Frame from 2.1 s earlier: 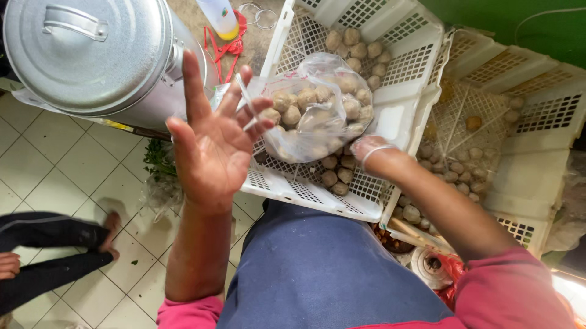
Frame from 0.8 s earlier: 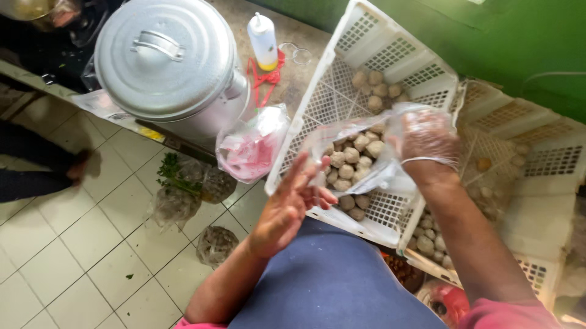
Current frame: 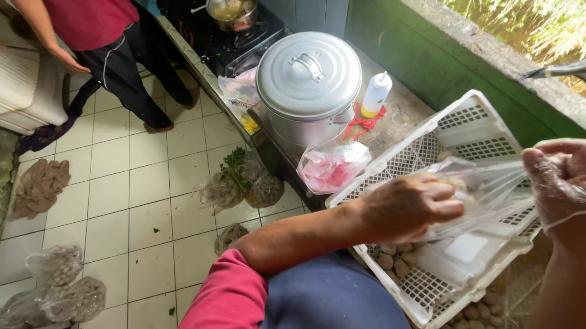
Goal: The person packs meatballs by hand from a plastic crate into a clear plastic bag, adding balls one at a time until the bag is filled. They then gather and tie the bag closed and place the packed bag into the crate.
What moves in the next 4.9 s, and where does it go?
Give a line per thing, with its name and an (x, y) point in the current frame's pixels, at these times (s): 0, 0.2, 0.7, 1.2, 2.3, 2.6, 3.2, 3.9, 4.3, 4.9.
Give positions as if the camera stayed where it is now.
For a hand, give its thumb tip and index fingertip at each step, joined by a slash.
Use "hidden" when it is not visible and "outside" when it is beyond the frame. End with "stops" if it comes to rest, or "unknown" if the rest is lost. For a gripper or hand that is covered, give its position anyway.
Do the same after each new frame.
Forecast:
clear plastic bag of meatballs: (440, 199) (438, 183) (401, 216) (395, 213) (399, 225) (414, 209) (415, 237) (266, 249) (254, 244) (268, 231)
left hand: (433, 218)/(458, 212) (476, 219)/(508, 209) (446, 230)/(453, 233) (439, 221)/(452, 212) (401, 220)/(410, 210) (402, 234)/(431, 219) (476, 215)/(466, 224) (244, 263)/(248, 263) (263, 252)/(262, 264) (283, 242)/(275, 257)
right hand: (523, 154)/(534, 154) (523, 126)/(527, 121) (496, 213)/(474, 197) (423, 250)/(432, 236) (444, 241)/(460, 238) (404, 243)/(418, 226) (417, 299)/(431, 294) (419, 301)/(430, 300) (446, 307)/(451, 306) (458, 316)/(464, 315)

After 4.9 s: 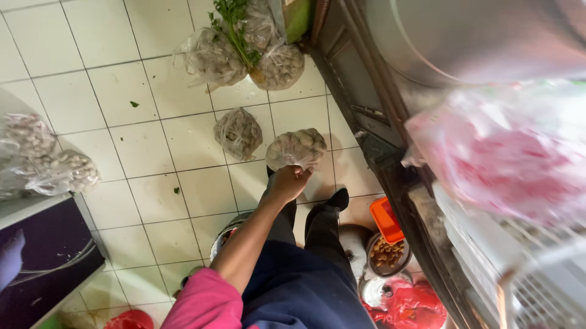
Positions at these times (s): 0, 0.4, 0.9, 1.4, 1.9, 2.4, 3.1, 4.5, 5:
clear plastic bag of meatballs: (297, 151) outside outside outside (581, 248) (545, 221) (542, 196) (580, 229) (556, 217)
left hand: (317, 170)/(303, 185) outside unknown
right hand: (529, 305)/(538, 307) (497, 294)/(505, 294) (491, 303)/(503, 296) (514, 302)/(523, 300) outside outside (528, 243)/(523, 241) (558, 241)/(575, 229) (560, 241)/(572, 237)

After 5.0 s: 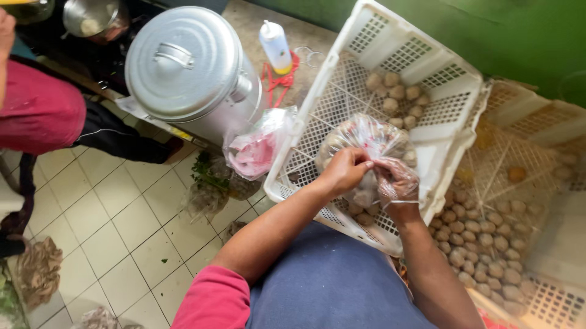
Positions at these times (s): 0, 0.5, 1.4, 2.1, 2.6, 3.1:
left hand: (372, 161)/(370, 162) (379, 159)/(381, 164) (372, 162)/(371, 164) (373, 163)/(372, 165) (373, 163)/(371, 167) (365, 169)/(359, 140)
right hand: (376, 168)/(375, 162) (375, 166)/(377, 156) (374, 170)/(379, 167) (377, 166)/(383, 158) (376, 167)/(379, 156) (408, 188)/(412, 176)

